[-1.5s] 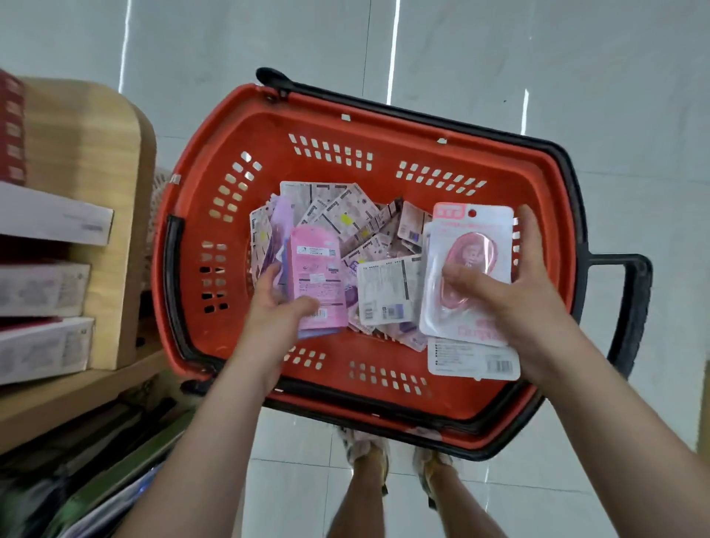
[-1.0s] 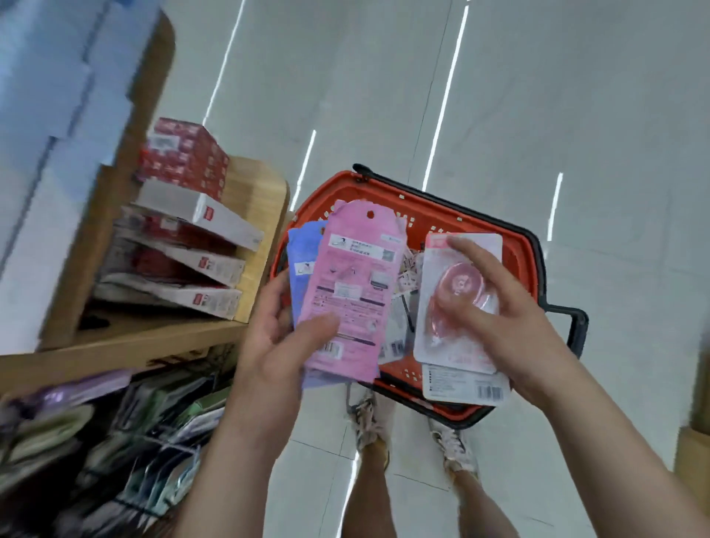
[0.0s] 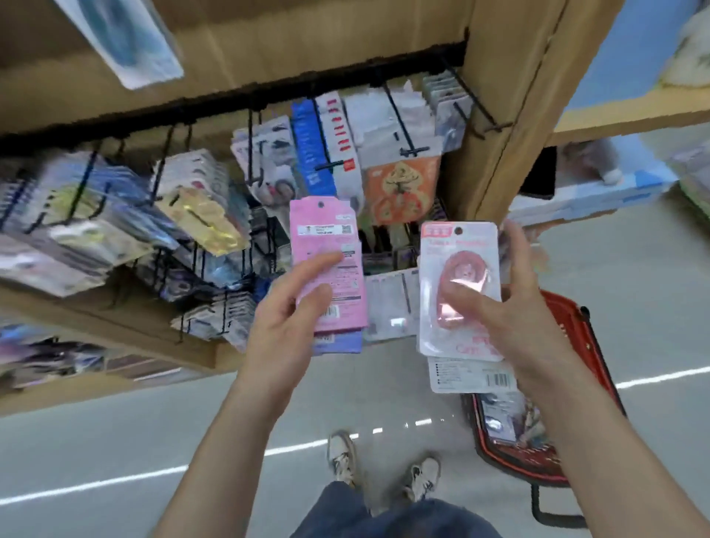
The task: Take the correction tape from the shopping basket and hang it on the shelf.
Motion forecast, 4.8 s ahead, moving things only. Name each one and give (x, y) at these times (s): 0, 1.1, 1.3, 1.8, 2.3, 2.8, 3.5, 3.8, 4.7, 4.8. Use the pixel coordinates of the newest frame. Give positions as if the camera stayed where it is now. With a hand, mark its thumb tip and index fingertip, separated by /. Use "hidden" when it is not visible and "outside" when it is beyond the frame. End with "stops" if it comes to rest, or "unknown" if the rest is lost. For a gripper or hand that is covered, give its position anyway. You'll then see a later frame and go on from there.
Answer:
pink correction tape box: (328, 264) outside outside outside outside outside outside outside outside outside
blue correction tape box: (336, 338) outside outside outside outside outside outside outside outside outside
pink correction tape pack: (459, 289) outside outside outside outside outside outside outside outside outside
pink correction tape pack: (473, 373) (45, 359) outside outside outside outside outside outside outside outside
left hand: (331, 287)/(343, 252) outside outside outside outside outside outside outside outside outside
right hand: (444, 288)/(485, 219) outside/(4, 245) outside outside outside outside outside outside outside outside

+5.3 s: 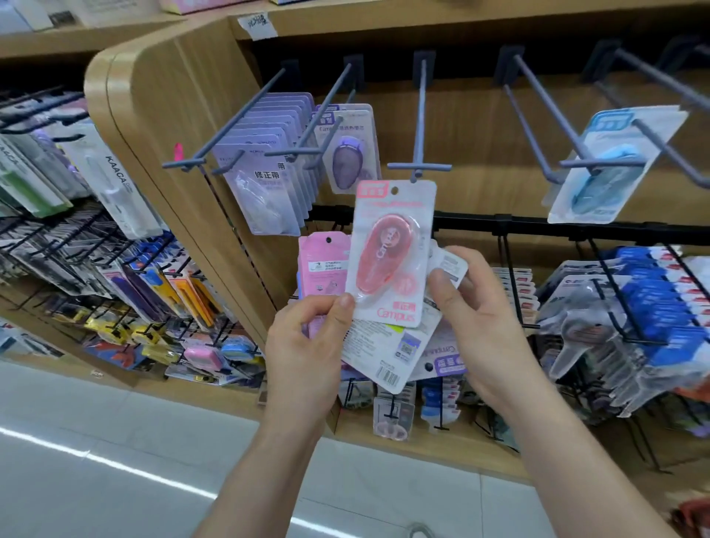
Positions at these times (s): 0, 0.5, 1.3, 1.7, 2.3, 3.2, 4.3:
pink correction tape box: (324, 283) (316, 276) (334, 258) (332, 283) (365, 319) (322, 375) (352, 273)
blue correction tape box: (309, 342) (288, 282) (343, 346) (324, 354) (340, 316) (311, 419) (322, 262)
pink correction tape pack: (389, 253) (391, 245) (403, 223) (408, 180) (415, 181) stops
pink correction tape pack: (399, 338) (405, 328) (403, 312) (398, 276) (417, 330) (374, 328) (411, 307)
purple correction tape pack: (444, 355) (449, 346) (451, 327) (446, 286) (458, 351) (425, 321) (454, 274)
left hand: (353, 288)/(355, 301) (346, 290)/(348, 293) (362, 281)/(359, 261) (337, 286)/(352, 274) (405, 370)/(387, 327) (323, 333)/(338, 348) (367, 306)/(371, 297)
right hand: (428, 279)/(424, 260) (440, 272)/(436, 264) (418, 238)/(422, 242) (428, 194)/(426, 233) (429, 269)/(439, 309) (402, 301)/(404, 298) (441, 289)/(434, 288)

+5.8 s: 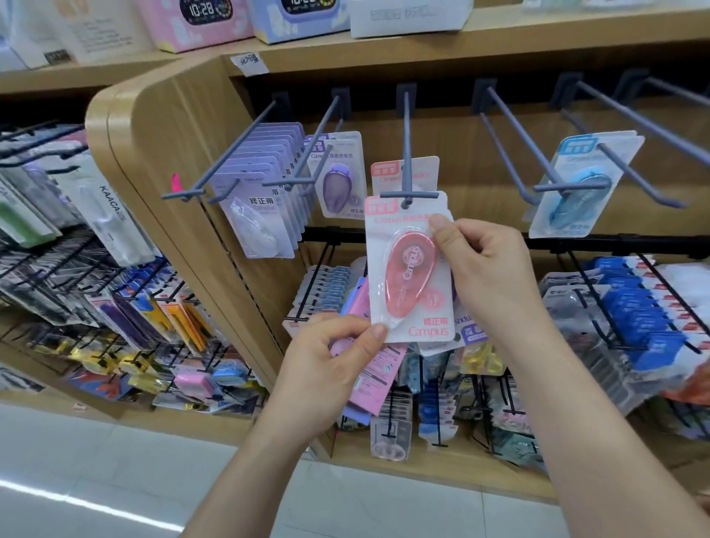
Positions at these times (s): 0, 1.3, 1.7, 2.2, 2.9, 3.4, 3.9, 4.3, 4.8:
pink correction tape box: (372, 361) (350, 290) (332, 309) (296, 367) (265, 314) (272, 298) (265, 311) (280, 322) (459, 409)
blue correction tape box: (355, 410) (321, 270) (331, 375) (296, 423) (282, 369) (285, 363) (286, 385) (324, 347) (482, 431)
pink correction tape pack: (409, 270) (406, 177) stops
purple correction tape pack: (464, 327) (429, 329) (396, 308) (365, 314) (329, 256) (334, 234) (345, 182) stops
left hand: (381, 326)/(391, 335) (371, 290)/(370, 284) (342, 296)/(350, 311) (321, 337)/(334, 343) (277, 276)/(299, 291) (274, 280)/(299, 289) (277, 315)/(290, 294) (281, 322)/(294, 303) (431, 423)/(448, 368)
right hand: (434, 212)/(427, 260) (419, 328)/(417, 253) (412, 325)/(407, 294) (345, 261)/(350, 254) (331, 210)/(320, 228) (346, 267)/(350, 298) (344, 249)/(374, 221) (325, 343)/(334, 282) (463, 418)/(454, 407)

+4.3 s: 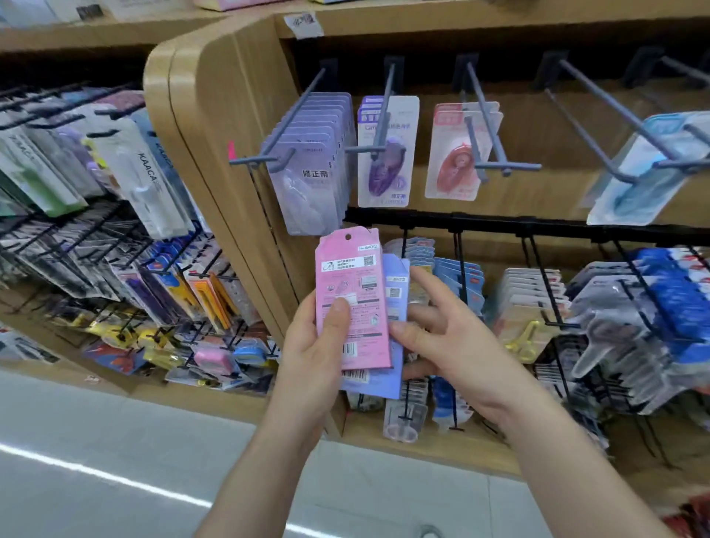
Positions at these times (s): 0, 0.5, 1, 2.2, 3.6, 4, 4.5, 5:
pink correction tape box: (353, 298) (557, 397) outside outside outside outside stops
blue correction tape box: (385, 327) (558, 417) outside outside outside outside outside outside
left hand: (344, 300)/(352, 281) (499, 407)/(518, 352) outside outside outside outside outside outside
right hand: (387, 323)/(394, 260) (540, 404)/(528, 392) outside outside outside outside outside outside

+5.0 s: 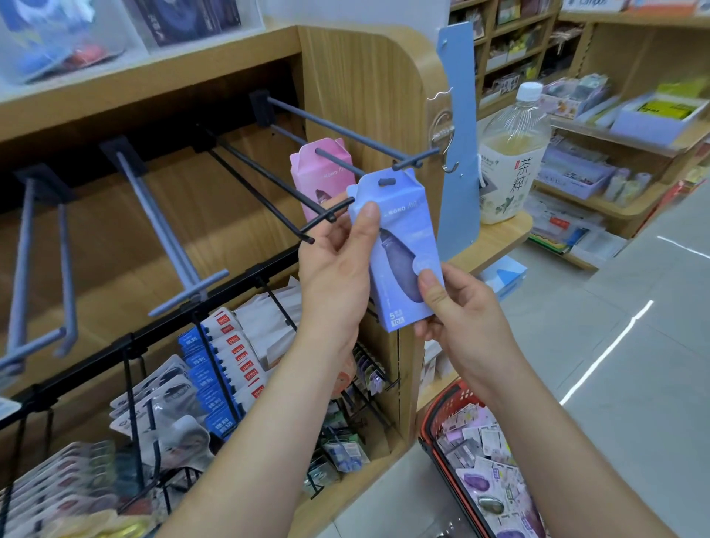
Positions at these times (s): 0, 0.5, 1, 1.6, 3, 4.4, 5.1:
blue correction tape box: (398, 250) (364, 218) (318, 193) hidden hidden hidden hidden
green correction tape pack: (491, 504) (491, 504) (491, 504) (491, 504) (491, 504) (503, 507) (504, 482)
pink correction tape pack: hidden hidden hidden (506, 445) (506, 445) (502, 465) (513, 458)
bunch of purple and blue correction tape packs: hidden hidden hidden hidden (541, 500) (557, 516) (559, 515)
left hand: (370, 207)/(375, 197) (359, 254)/(359, 279) (321, 246)/(304, 249) (489, 430)/(503, 436) (494, 488)/(491, 475) (501, 502)/(498, 486) (510, 478)/(510, 471)
right hand: (421, 272)/(400, 269) (393, 261)/(398, 259) (433, 304)/(421, 288) (595, 518)/(584, 504) (549, 504)/(551, 490) (547, 508)/(576, 510) (548, 510)/(577, 507)

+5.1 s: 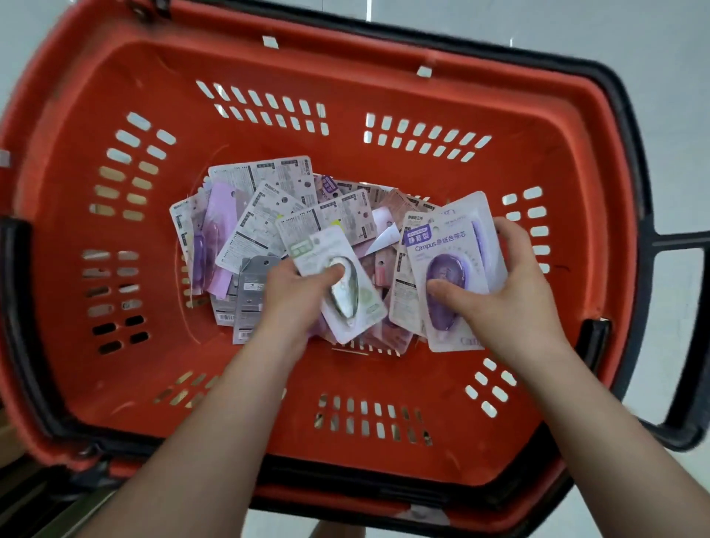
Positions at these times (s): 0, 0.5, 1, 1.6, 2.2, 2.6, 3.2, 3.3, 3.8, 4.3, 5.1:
green correction tape pack: (338, 284) (301, 455) hidden hidden hidden hidden hidden hidden hidden hidden hidden
pink correction tape pack: (326, 222) (195, 244) hidden hidden hidden hidden hidden hidden hidden hidden hidden
bunch of purple and blue correction tape packs: (453, 274) (630, 330) hidden hidden hidden hidden hidden hidden hidden hidden hidden

